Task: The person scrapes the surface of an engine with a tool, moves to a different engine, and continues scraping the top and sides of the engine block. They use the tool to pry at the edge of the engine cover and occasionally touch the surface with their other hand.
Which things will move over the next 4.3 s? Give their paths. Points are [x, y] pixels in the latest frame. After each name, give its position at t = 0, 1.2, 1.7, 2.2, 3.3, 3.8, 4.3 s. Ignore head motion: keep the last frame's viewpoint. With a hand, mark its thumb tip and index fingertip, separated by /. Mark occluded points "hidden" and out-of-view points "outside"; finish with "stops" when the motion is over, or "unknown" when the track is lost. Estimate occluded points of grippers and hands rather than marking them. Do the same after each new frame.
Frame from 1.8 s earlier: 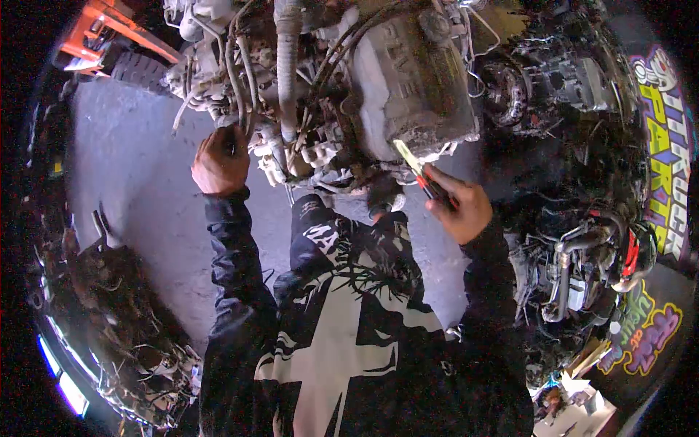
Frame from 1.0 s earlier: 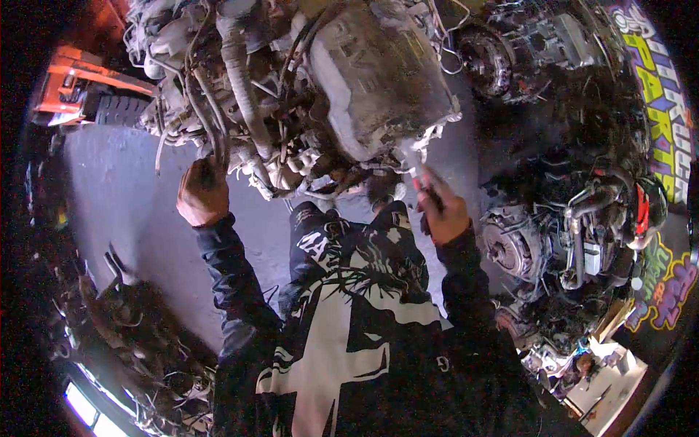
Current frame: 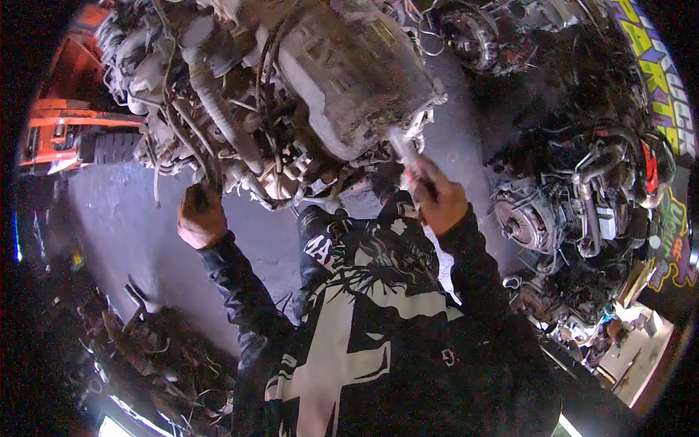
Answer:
red and black utility knife: [416, 175] [407, 179] [411, 176] [403, 183] [409, 170] stops

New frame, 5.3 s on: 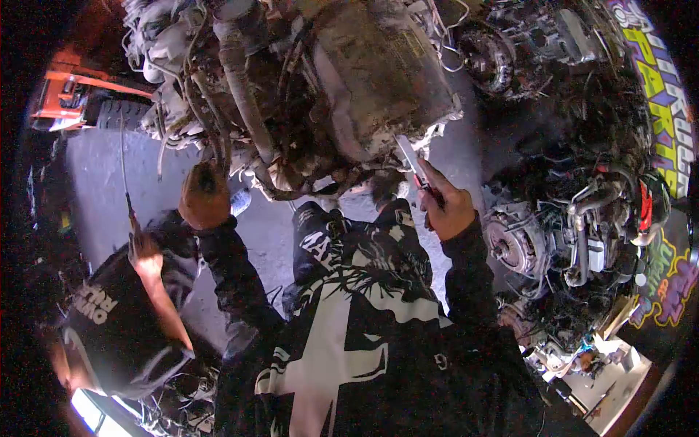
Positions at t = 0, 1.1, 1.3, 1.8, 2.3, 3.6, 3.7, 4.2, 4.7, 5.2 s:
red and black utility knife: [422, 179] [412, 188] [413, 189] [416, 176] [431, 171] [456, 141] [451, 141] [451, 139] [430, 151] [441, 145]
left hand: [215, 164]/[209, 167] [215, 163]/[210, 169] [216, 163]/[210, 169] [217, 163]/[211, 166] [221, 159]/[213, 164] [222, 160]/[211, 161] [224, 161]/[216, 161] [220, 155]/[216, 163] [206, 156]/[201, 160] [187, 150]/[191, 159]
right hand: [421, 195]/[416, 163] [420, 197]/[419, 162] [418, 198]/[419, 165] [412, 194]/[418, 163] [426, 176]/[430, 156] [446, 144]/[455, 132] [445, 143]/[452, 130] [443, 143]/[452, 129] [429, 154]/[440, 140] [435, 149]/[442, 135]

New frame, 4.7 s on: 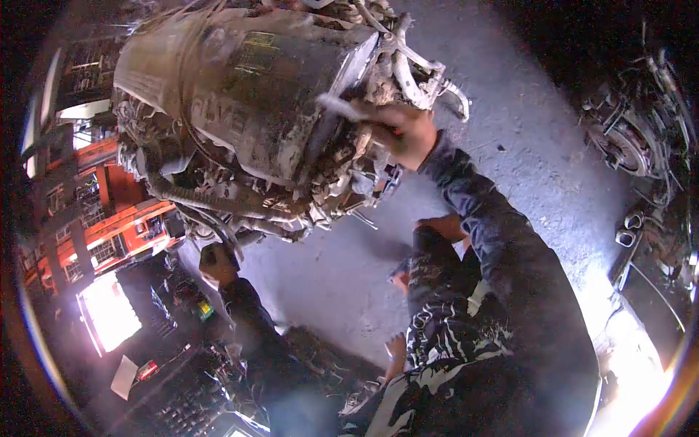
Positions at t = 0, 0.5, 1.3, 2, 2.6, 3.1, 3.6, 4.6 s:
red and black utility knife: [369, 118] [383, 97] [356, 156] [354, 166] [353, 161] [357, 161] [364, 151] [368, 159]
right hand: [376, 119]/[367, 97] [378, 107]/[373, 86] [356, 159]/[347, 139] [360, 162]/[351, 147] [349, 175]/[340, 157] [362, 161]/[349, 143] [362, 165]/[349, 146] [367, 162]/[355, 140]

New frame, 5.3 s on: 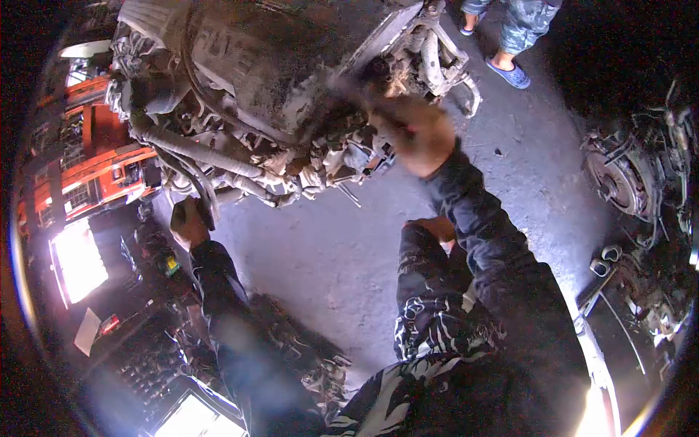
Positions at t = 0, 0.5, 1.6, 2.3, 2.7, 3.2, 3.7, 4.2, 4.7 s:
red and black utility knife: [382, 113] [398, 97] [385, 122] [350, 150] [355, 151] [364, 145] [366, 144] [345, 154] hidden
right hand: [380, 117]/[374, 96] [388, 111]/[384, 85] [390, 129]/[382, 103] [356, 149]/[346, 120] [357, 154]/[347, 129] [362, 155]/[352, 133] [364, 154]/[355, 131] [347, 161]/[335, 138] [395, 150]/[390, 125]

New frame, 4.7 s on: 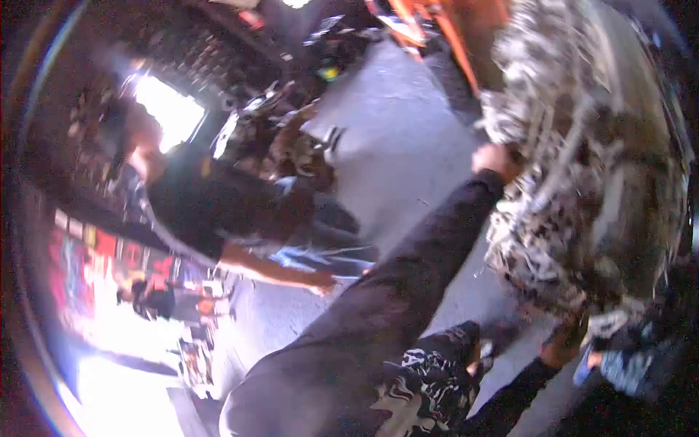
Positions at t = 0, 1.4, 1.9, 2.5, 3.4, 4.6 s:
red and black utility knife: hidden [550, 333] [551, 331] [551, 331] [569, 324] [590, 318]
left hand: [519, 163]/[505, 156] [524, 159]/[523, 165] [528, 151]/[526, 162] [526, 160]/[524, 164] [519, 151]/[506, 144] [517, 150]/[504, 142]
right hand: [570, 322]/[579, 311] [549, 293]/[560, 285] [549, 291]/[559, 283] [552, 294]/[561, 285] [568, 319]/[589, 305] [585, 312]/[598, 301]

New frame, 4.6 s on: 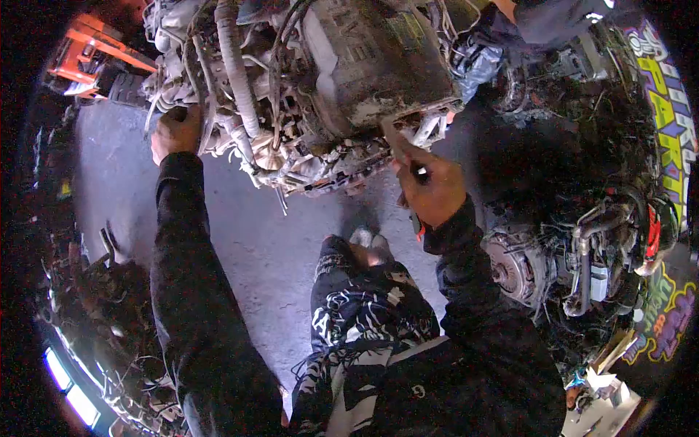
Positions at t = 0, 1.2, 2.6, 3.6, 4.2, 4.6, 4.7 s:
red and black utility knife: [408, 166] [418, 157] [417, 157] [420, 157] [411, 155] [411, 150] [415, 156]

